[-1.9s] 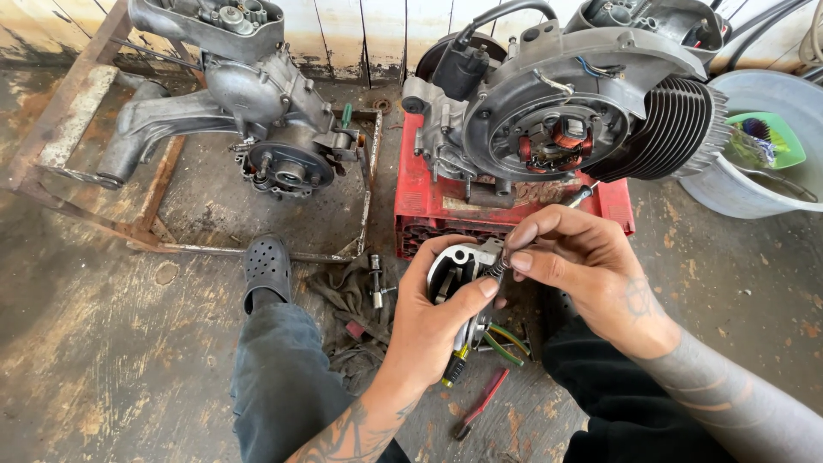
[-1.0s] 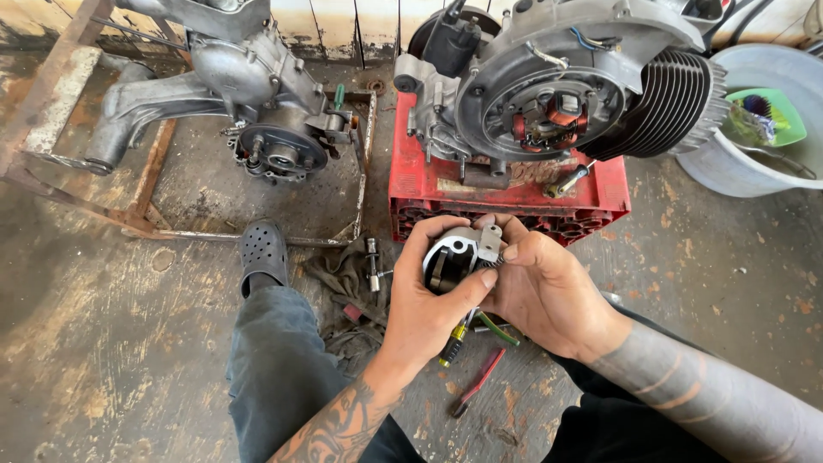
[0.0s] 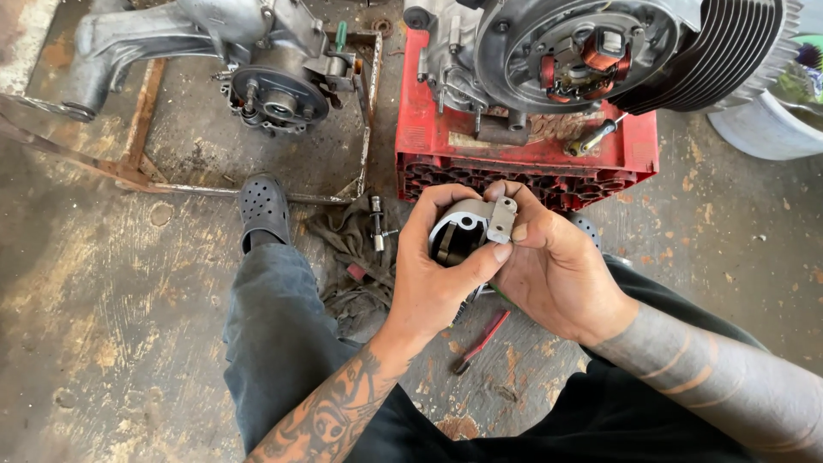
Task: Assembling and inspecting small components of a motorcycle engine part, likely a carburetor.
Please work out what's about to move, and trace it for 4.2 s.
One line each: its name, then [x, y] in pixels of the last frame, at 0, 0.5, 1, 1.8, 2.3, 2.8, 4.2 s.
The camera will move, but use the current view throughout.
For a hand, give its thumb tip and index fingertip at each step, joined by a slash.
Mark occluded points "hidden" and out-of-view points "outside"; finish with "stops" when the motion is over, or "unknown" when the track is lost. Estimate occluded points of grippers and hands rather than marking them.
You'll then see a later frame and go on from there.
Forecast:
metal gear selector assembly with spring: [469, 233] [472, 232] [478, 228] [476, 222] [477, 229] [475, 237] [467, 209]
left hand: [499, 256]/[478, 205] [495, 252]/[480, 200] [502, 239]/[466, 185] [490, 261]/[469, 178] [488, 258]/[468, 189] [485, 262]/[468, 199] [458, 220]/[457, 174]
right hand: [519, 239]/[491, 199] [523, 232]/[494, 198] [527, 224]/[496, 184] [506, 251]/[486, 186] [507, 254]/[487, 197] [504, 262]/[488, 209] [483, 226]/[460, 176]

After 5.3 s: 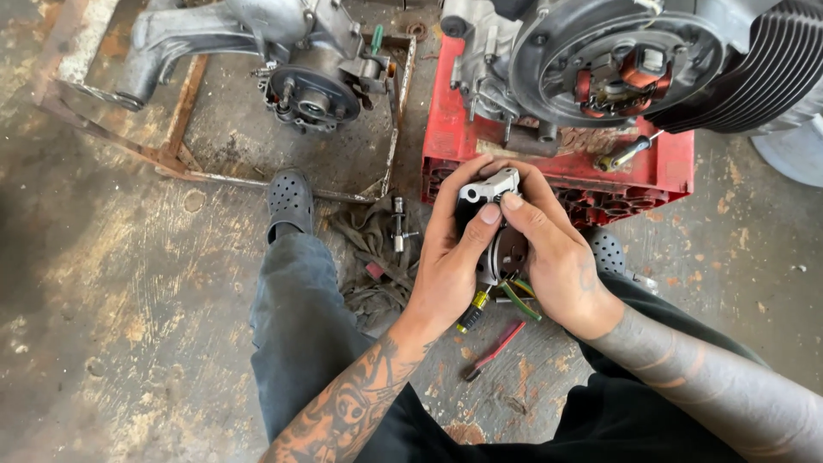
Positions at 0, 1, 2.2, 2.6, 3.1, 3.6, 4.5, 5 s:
metal gear selector assembly with spring: [495, 225] [497, 228] [497, 257] [493, 265] [484, 243] [482, 231] [488, 233] [479, 232]
left hand: [496, 213]/[491, 162] [509, 215]/[513, 179] [500, 251]/[509, 218] [490, 256]/[499, 225] [475, 223]/[484, 191] [467, 208]/[480, 184] [460, 201]/[476, 180] [461, 191]/[478, 165]
right hand: [515, 202]/[486, 167] [526, 213]/[501, 172] [528, 246]/[500, 203] [518, 249]/[492, 213] [499, 221]/[477, 185] [493, 213]/[467, 167] [502, 200]/[464, 161] [513, 229]/[499, 150]

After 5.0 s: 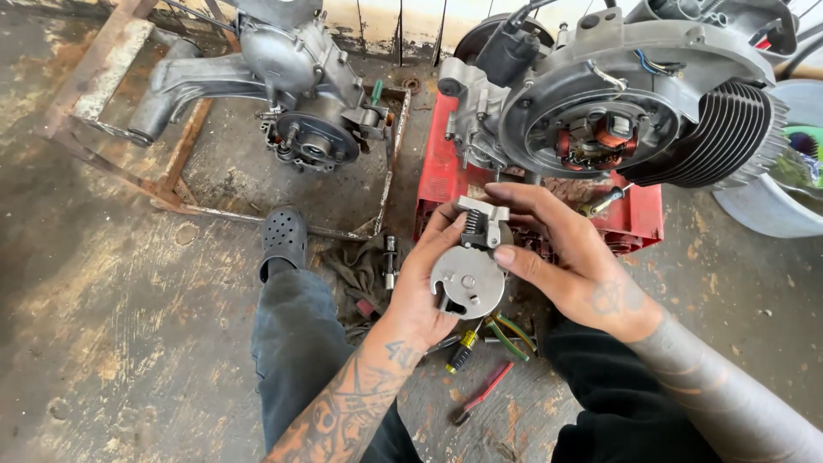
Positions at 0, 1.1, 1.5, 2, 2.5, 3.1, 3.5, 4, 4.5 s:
metal gear selector assembly with spring: [471, 261] [506, 251] [503, 259] [491, 261] [498, 261] [491, 302] [505, 285] [505, 265] [501, 272]
left hand: [455, 225]/[469, 204] [504, 311]/[484, 203] [507, 307]/[467, 221] [505, 294]/[459, 224] [501, 303]/[474, 227] [454, 249]/[494, 231] [475, 246]/[504, 211] [486, 253]/[498, 213] [482, 262]/[491, 221]
right hand: [501, 257]/[489, 190] [556, 291]/[544, 187] [551, 300]/[546, 208] [533, 302]/[537, 213] [545, 284]/[528, 207] [534, 300]/[495, 244] [536, 251]/[503, 202] [528, 247]/[497, 202] [519, 255]/[488, 214]

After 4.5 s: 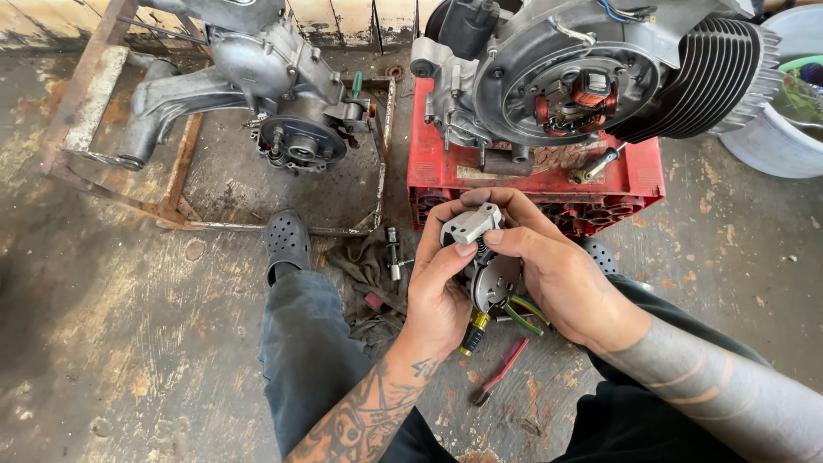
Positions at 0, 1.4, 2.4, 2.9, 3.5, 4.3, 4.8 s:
left hand: [464, 248]/[471, 206] [474, 259]/[479, 216] [459, 235]/[477, 217] [446, 234]/[472, 213] [459, 251]/[468, 213] [453, 240]/[467, 215] [446, 238]/[464, 207]
right hand: [499, 238]/[465, 199] [507, 251]/[472, 211] [483, 228]/[468, 213] [478, 238]/[466, 207] [468, 248]/[462, 219] [473, 228]/[456, 212] [491, 225]/[449, 203]

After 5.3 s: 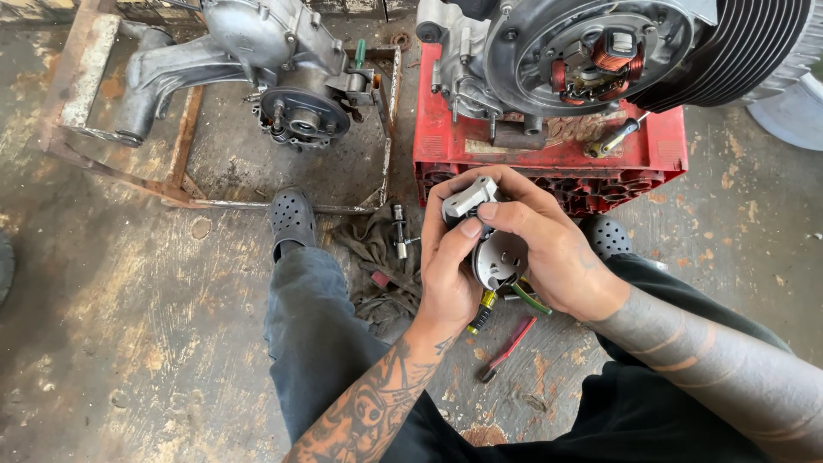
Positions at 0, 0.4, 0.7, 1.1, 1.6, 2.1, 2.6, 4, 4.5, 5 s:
metal gear selector assembly with spring: [487, 237] [492, 246] [494, 248] [490, 233] [503, 220] [504, 227] [491, 228] [487, 215] [479, 217] [478, 223]
left hand: [472, 227]/[477, 179] [480, 233]/[483, 190] [475, 231]/[489, 194] [459, 209]/[483, 180] [483, 213]/[484, 177] [491, 216]/[481, 184] [478, 234]/[484, 163] [476, 206]/[475, 156] [469, 209]/[473, 166] [469, 218]/[473, 176]
right hand: [494, 213]/[459, 184] [498, 219]/[472, 198] [495, 216]/[469, 199] [498, 202]/[464, 182] [524, 166]/[488, 180] [523, 173]/[486, 195] [513, 185]/[477, 153] [499, 198]/[472, 150] [492, 206]/[465, 152] [494, 212]/[462, 163]

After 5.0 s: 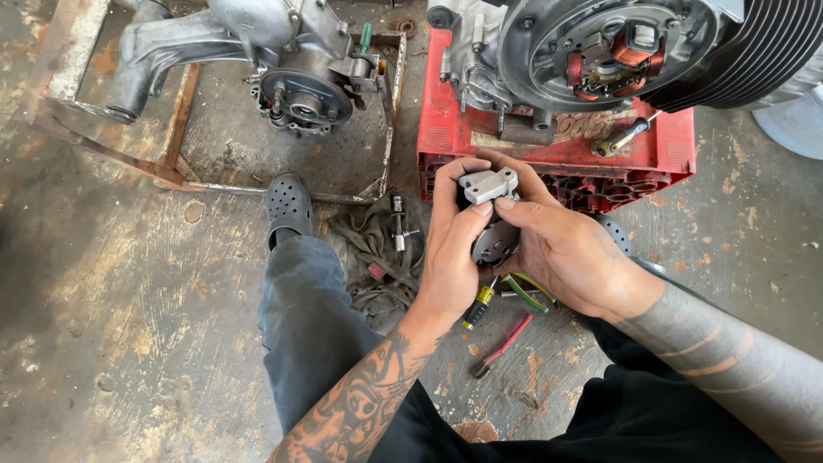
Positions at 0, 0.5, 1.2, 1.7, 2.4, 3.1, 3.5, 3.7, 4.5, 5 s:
metal gear selector assembly with spring: [490, 216] [492, 229] [488, 238] [484, 239] [479, 244] [478, 246] [485, 219] [495, 213] [520, 228] [507, 184]
left hand: [481, 211]/[487, 168] [478, 228]/[487, 184] [470, 233]/[479, 191] [466, 234]/[476, 197] [462, 223]/[470, 202] [464, 230]/[469, 205] [465, 201]/[469, 172] [475, 198]/[478, 163] [476, 203]/[496, 168] [535, 229]/[485, 137]
right hand: [507, 206]/[475, 154] [506, 219]/[476, 177] [495, 224]/[471, 184] [490, 224]/[470, 193] [465, 219]/[460, 196] [471, 219]/[464, 210] [484, 176]/[468, 178] [506, 164]/[476, 163] [530, 170]/[491, 220] [545, 167]/[513, 132]

